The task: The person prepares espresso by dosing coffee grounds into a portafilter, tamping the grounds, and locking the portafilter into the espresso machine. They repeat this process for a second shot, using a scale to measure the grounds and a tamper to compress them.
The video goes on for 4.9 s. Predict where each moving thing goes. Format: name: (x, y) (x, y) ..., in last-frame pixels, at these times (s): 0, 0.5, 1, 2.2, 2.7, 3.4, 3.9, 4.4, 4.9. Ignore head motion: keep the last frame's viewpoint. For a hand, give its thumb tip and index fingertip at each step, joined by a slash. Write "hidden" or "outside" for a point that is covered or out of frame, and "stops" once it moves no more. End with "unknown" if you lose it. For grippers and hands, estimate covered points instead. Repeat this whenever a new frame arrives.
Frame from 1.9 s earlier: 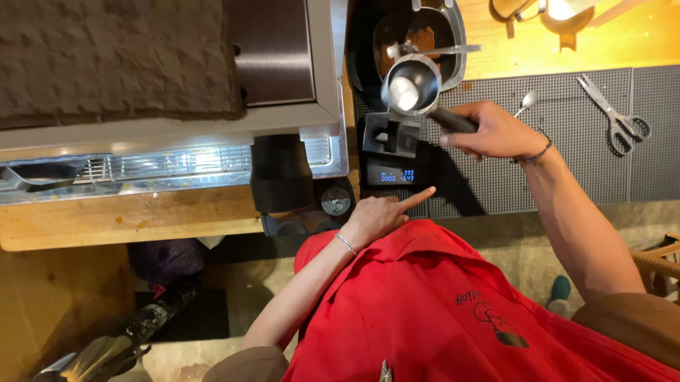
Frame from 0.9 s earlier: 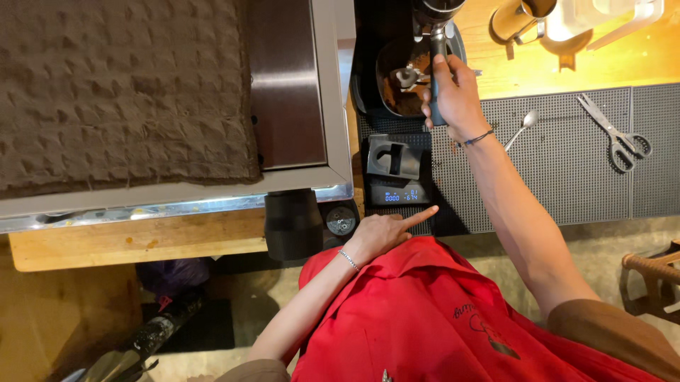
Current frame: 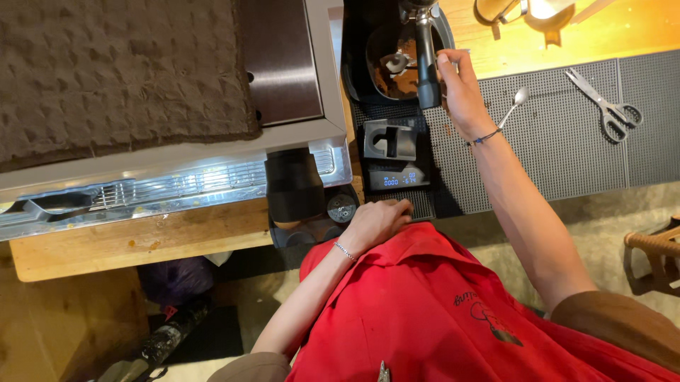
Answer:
left hand: (410, 219)/(405, 212) (407, 233)/(382, 237) (436, 293)/(451, 243) (225, 230)/(237, 232) (234, 217)/(244, 230) stops
right hand: (442, 58)/(437, 61) (461, 95)/(468, 81) (441, 198)/(423, 187) (416, 116)/(446, 83) (416, 81)/(431, 50) (431, 80)/(443, 43) (429, 78)/(440, 42) (424, 80)/(437, 41) (418, 82)/(442, 47)

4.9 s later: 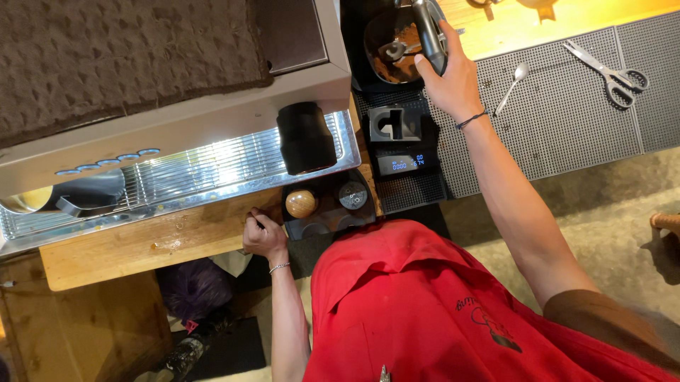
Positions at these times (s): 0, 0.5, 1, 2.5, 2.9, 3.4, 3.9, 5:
black-handled portafilter with dosing funnel: (423, 18) (429, 36) (429, 36) hidden hidden hidden hidden hidden
left hand: (251, 212)/(262, 226) (252, 212)/(262, 223) (246, 219)/(264, 223) (252, 265)/(241, 244) (201, 277)/(190, 256) (138, 242)/(127, 241) (145, 238)/(129, 236) (130, 242)/(127, 244)
right hand: (419, 57)/(438, 22) (484, 117)/(491, 111) (467, 149)/(479, 141) (355, 243)/(361, 235) (235, 252)/(233, 239) (236, 237)/(234, 227) (229, 239)/(240, 233) (221, 237)/(234, 226)

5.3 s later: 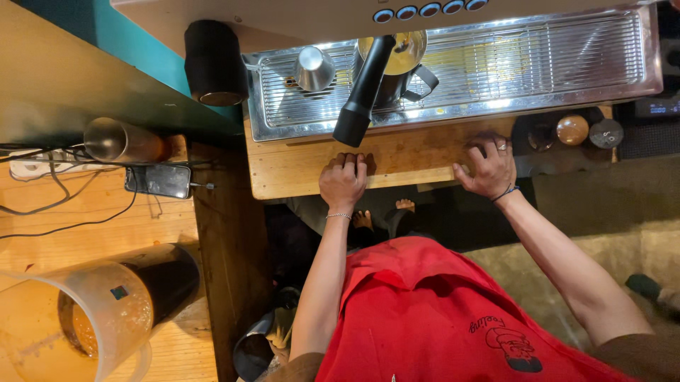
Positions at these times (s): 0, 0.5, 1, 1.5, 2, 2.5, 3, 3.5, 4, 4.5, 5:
black-handled spouted portafilter: (369, 79) (369, 79) (369, 79) (369, 79) (369, 79) (369, 79) (309, 55) (316, 225) (240, 368) (263, 355) (258, 364)
dark metal espresso pitcher: (394, 64) (394, 64) (396, 60) (418, 59) (469, 54) (461, 50) (461, 50) hidden hidden hidden hidden
mustard-brown cleaning cloth: (280, 333) (280, 333) (280, 333) (280, 333) (280, 333) (280, 333) (280, 333) (280, 333) (280, 355) (299, 352) (295, 358)
left hand: (360, 155)/(353, 158) (361, 154)/(354, 155) (359, 155)/(354, 163) (359, 155)/(353, 161) (358, 153)/(353, 162) (364, 191)/(358, 187) (295, 311)/(280, 323) (274, 378)/(276, 372) outside outside outside
right hand: (455, 162)/(469, 152) (460, 155)/(463, 149) (429, 65)/(422, 91) (470, 54)/(459, 78) (538, 41)/(528, 60) (387, 118)/(365, 83) (327, 24)/(319, 35) (319, 254)/(331, 256) (266, 365)/(268, 359) (281, 346)/(275, 338) (278, 355)/(272, 345)

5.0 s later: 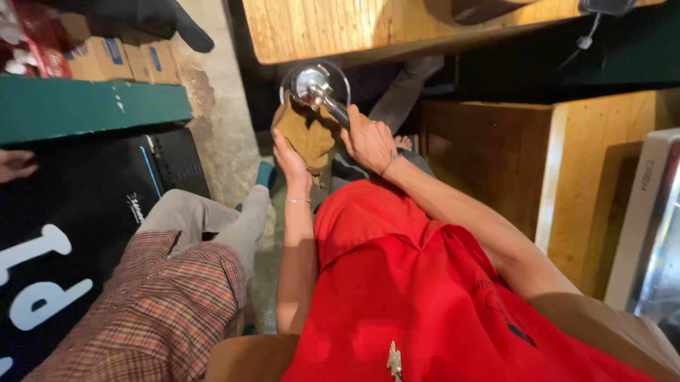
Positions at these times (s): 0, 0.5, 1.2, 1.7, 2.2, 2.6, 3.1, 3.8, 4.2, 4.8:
black-handled spouted portafilter: (328, 102) (333, 112) (350, 123) (351, 125) (374, 116) (375, 125) (371, 136) (402, 112) (479, 158) (528, 346)
mustard-brown cleaning cloth: (306, 132) (302, 129) (317, 89) (328, 109) (328, 109) (340, 91) (352, 125) (319, 123) (342, 113) (342, 113)
left hand: (281, 131)/(291, 127) (281, 121)/(289, 119) (321, 109)/(301, 78) (294, 85)/(294, 67) (285, 97)/(308, 91) (327, 122)/(359, 78) (346, 101)/(380, 98) (300, 105)/(290, 82) (442, 129)/(486, 122) (527, 326)/(526, 296)
right hand: (346, 130)/(352, 119) (348, 133)/(353, 122) (352, 142)/(351, 141) (354, 150)/(354, 151) (372, 142)/(372, 143) (379, 146)/(378, 147) (379, 155)/(373, 153) (402, 144)/(399, 141) (446, 193)/(450, 183) (485, 343)/(492, 342)

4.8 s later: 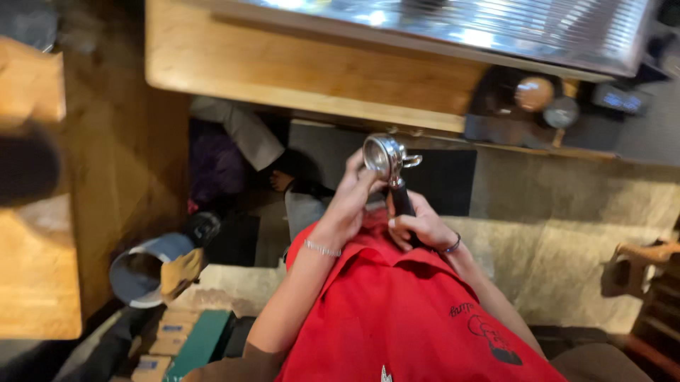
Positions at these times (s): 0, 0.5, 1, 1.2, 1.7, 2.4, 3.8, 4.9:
black-handled spouted portafilter: (395, 185) (535, 194) (586, 179) (642, 154) outside outside stops
left hand: (385, 169)/(366, 150) (545, 208)/(538, 207) (560, 137)/(532, 151) (578, 127)/(550, 139) (612, 104)/(598, 115) (597, 97)/(587, 123) (596, 91)/(586, 109) (602, 86)/(592, 107)
right hand: (389, 225)/(388, 218) (510, 210)/(509, 213) (569, 195)/(571, 199) (616, 169)/(624, 171) outside outside outside outside

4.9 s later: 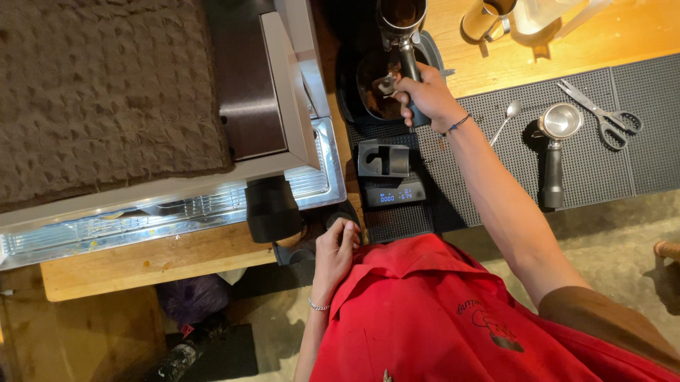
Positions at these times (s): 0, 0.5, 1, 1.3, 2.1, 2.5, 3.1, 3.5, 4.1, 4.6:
right hand: (392, 85)/(398, 83) (398, 87)/(402, 82) (401, 89)/(404, 82) (398, 86)/(402, 80) (397, 86)/(402, 81) (395, 89)/(402, 85) (391, 86)/(395, 82) (394, 86)/(399, 83) (380, 75)/(386, 78) (378, 71)/(383, 75)

